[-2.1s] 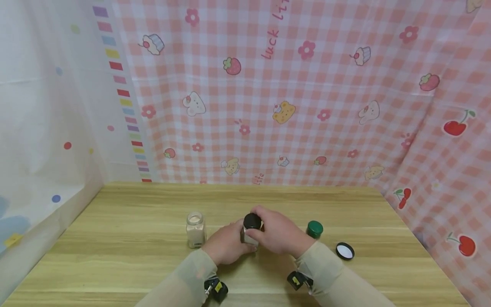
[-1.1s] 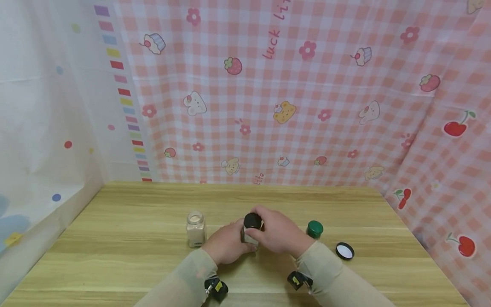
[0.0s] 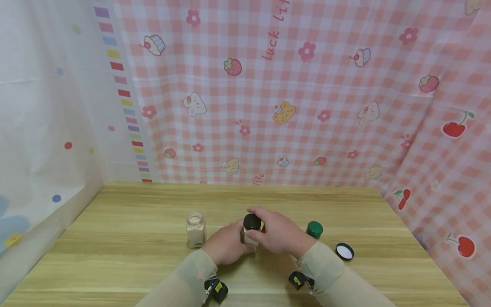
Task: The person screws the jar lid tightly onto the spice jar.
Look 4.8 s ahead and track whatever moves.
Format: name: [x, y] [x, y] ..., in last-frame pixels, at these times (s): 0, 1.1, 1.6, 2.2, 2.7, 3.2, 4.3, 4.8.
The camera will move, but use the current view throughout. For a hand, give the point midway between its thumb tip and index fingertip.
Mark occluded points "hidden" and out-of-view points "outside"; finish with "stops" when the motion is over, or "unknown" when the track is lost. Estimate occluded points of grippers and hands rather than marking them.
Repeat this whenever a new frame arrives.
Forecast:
right hand: [245, 219] [246, 221] [246, 220] [246, 220] [245, 220] [250, 212] [332, 231] [338, 246]

